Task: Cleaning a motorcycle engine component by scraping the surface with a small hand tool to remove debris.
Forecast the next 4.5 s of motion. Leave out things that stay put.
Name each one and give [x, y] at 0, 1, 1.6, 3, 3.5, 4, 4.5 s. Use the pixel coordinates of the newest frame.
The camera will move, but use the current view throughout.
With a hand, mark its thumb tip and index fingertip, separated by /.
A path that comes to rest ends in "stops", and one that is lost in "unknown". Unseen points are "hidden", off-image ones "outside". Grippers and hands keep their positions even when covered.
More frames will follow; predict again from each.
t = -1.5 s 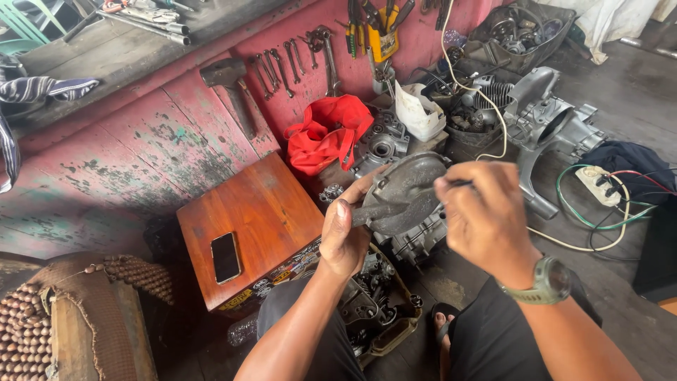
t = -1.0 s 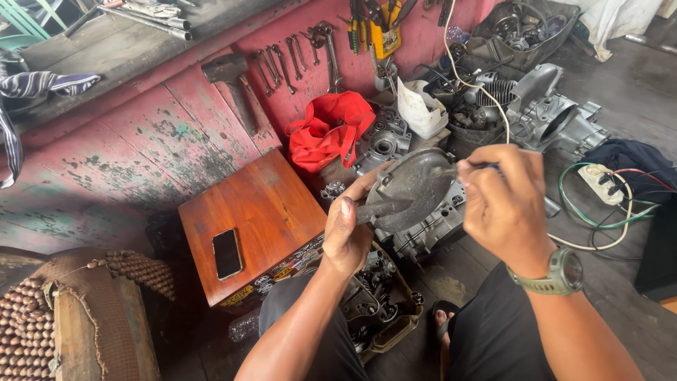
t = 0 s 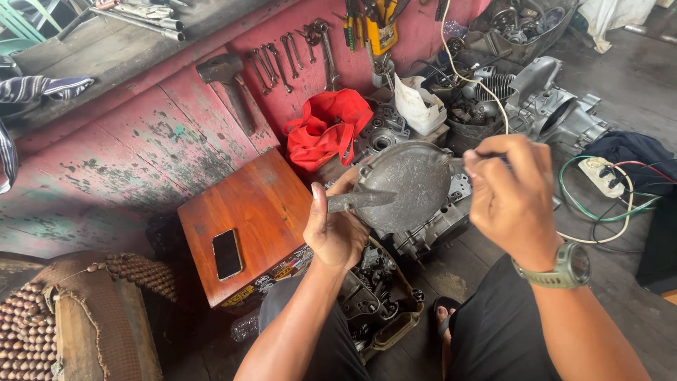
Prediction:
round grey metal engine cover: [403, 187] [397, 182] [398, 176] [404, 176] [399, 178] [390, 175] [381, 168]
small blue-handled wire brush: [489, 157] [488, 163] [476, 164] [463, 169] [456, 177] [471, 165] [452, 178]
left hand: [316, 185]/[372, 163] [304, 176]/[359, 165] [312, 179]/[369, 158] [416, 234]/[393, 164] [420, 232]/[393, 160] [427, 238]/[393, 160] [432, 242]/[395, 168]
right hand: [475, 160]/[477, 170] [481, 168]/[468, 165] [464, 171]/[462, 164] [442, 181]/[440, 181] [440, 190]/[433, 189] [456, 175]/[447, 173] [441, 192]/[423, 197]

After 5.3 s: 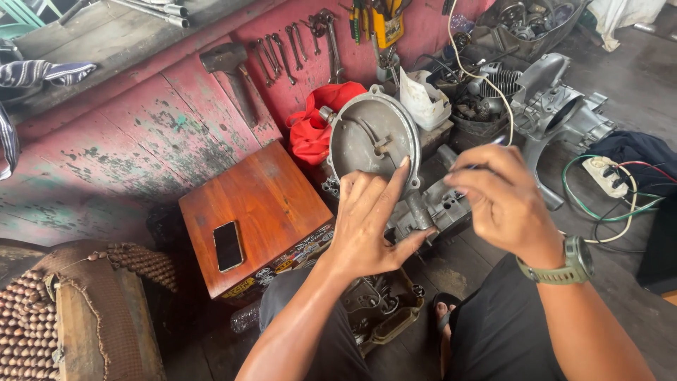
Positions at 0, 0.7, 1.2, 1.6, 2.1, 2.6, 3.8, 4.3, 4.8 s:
round grey metal engine cover: [376, 145] [379, 141] [380, 142] [369, 145] [371, 146] [389, 148] [415, 179] stops
small blue-handled wire brush: [470, 165] [464, 173] [474, 166] [482, 171] [490, 167] [477, 174] [488, 163] [475, 178] [493, 162]
left hand: [431, 228]/[407, 162] [431, 231]/[401, 164] [434, 237]/[409, 170] [431, 224]/[409, 165] [430, 218]/[411, 167] [437, 235]/[409, 162] [390, 241]/[398, 162] [364, 224]/[391, 159] [333, 205]/[388, 161]
right hand: [460, 181]/[448, 187] [455, 190]/[441, 194] [466, 185]/[454, 178] [466, 189]/[462, 177] [477, 176]/[466, 168] [458, 185]/[447, 182] [469, 173]/[463, 173] [452, 188]/[446, 187] [468, 173]/[462, 172]

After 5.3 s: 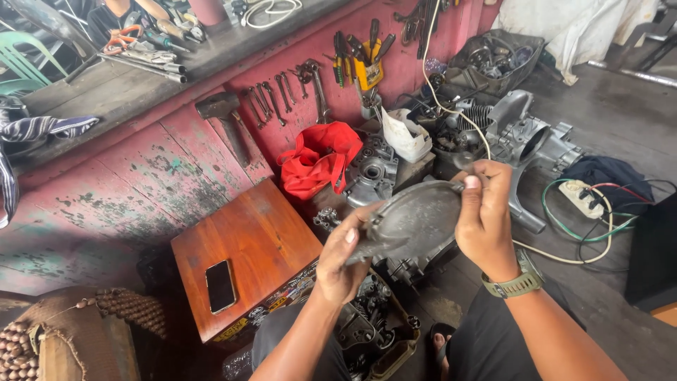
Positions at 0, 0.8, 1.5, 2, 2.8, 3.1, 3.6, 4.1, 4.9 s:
round grey metal engine cover: [417, 218] [416, 228] [409, 225] [397, 214] stops
small blue-handled wire brush: [482, 183] [479, 181] [479, 178] [487, 177] [477, 188] [463, 195] [472, 192] [469, 196] [467, 197]
left hand: [349, 232]/[392, 204] [316, 210]/[402, 212] [332, 233]/[397, 225] [316, 226]/[376, 227] [327, 228]/[383, 225] [340, 229]/[389, 228] [337, 229]/[388, 227] [342, 235]/[390, 229] [350, 236]/[387, 225]
right hand: [477, 178]/[471, 171] [475, 176]/[468, 170] [469, 179]/[468, 169] [471, 170]/[472, 175] [457, 182]/[460, 192] [435, 197]/[440, 203] [452, 186]/[452, 190] [447, 194]/[448, 201] [445, 197]/[448, 205]

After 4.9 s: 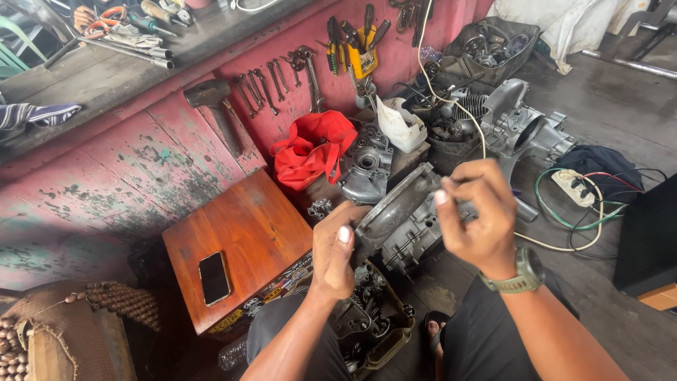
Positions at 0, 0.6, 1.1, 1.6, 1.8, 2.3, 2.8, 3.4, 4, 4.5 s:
small blue-handled wire brush: [465, 187] [478, 185] [495, 173] [513, 164] [520, 164] [486, 182] [480, 181] [468, 185] [452, 197] [463, 186]
left hand: [349, 227]/[385, 216] [373, 227]/[380, 226] [370, 222]/[378, 228] [355, 210]/[367, 229] [344, 203]/[363, 216] [341, 197]/[351, 211] [348, 204]/[356, 222] [351, 206]/[359, 228] [342, 195]/[379, 221] [327, 199]/[380, 211]
right hand: [444, 187]/[446, 195] [454, 182]/[458, 193] [475, 166]/[480, 179] [491, 158]/[493, 168] [503, 158]/[502, 160] [462, 173]/[465, 186] [459, 173]/[460, 187] [442, 179]/[450, 191] [421, 191]/[431, 201] [431, 182]/[444, 191]

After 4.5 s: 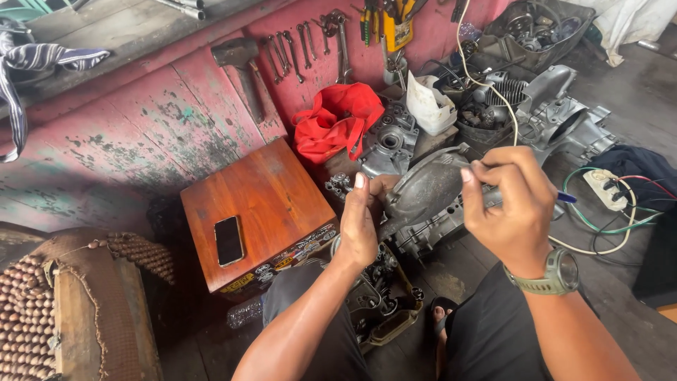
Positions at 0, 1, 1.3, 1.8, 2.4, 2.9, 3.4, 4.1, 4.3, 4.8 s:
round grey metal engine cover: [428, 188] [422, 189] [419, 189] [420, 181] [415, 172] [416, 171] [411, 169] [397, 160] [395, 157] [391, 155]
small blue-handled wire brush: [505, 177] [472, 195] [480, 191] [470, 201] [506, 180] [494, 187] [505, 181] [473, 194] [476, 186] [465, 196]
left hand: [358, 175]/[410, 194] [349, 178]/[406, 179] [343, 176]/[400, 178] [331, 173]/[394, 179] [318, 173]/[387, 171] [320, 168]/[384, 169] [318, 164]/[377, 166] [308, 166]/[364, 163] [307, 167]/[361, 161] [305, 166]/[356, 161]
right hand: [470, 168]/[483, 180] [439, 192]/[443, 203] [446, 186]/[452, 199] [432, 202]/[439, 213] [477, 172]/[484, 186] [460, 186]/[473, 197] [478, 174]/[485, 185] [443, 202]/[445, 211] [450, 191]/[454, 204] [439, 198]/[445, 211]

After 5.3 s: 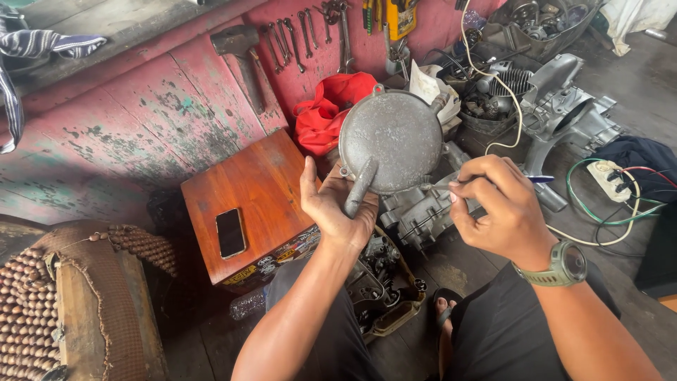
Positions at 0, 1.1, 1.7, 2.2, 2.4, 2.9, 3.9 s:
small blue-handled wire brush: [488, 183] [484, 185] [488, 186] [482, 189] [479, 189] [497, 185] [503, 180]
left hand: [309, 155]/[355, 149] [339, 155]/[360, 152] [344, 158]/[361, 154] [350, 157]/[369, 153] [349, 160]/[367, 155] stops
right hand: [455, 187]/[460, 197] [447, 190]/[455, 204] [452, 189]/[458, 204] [443, 192]/[451, 209] [440, 194]/[446, 209] [460, 183]/[465, 201] [466, 181]/[471, 198]

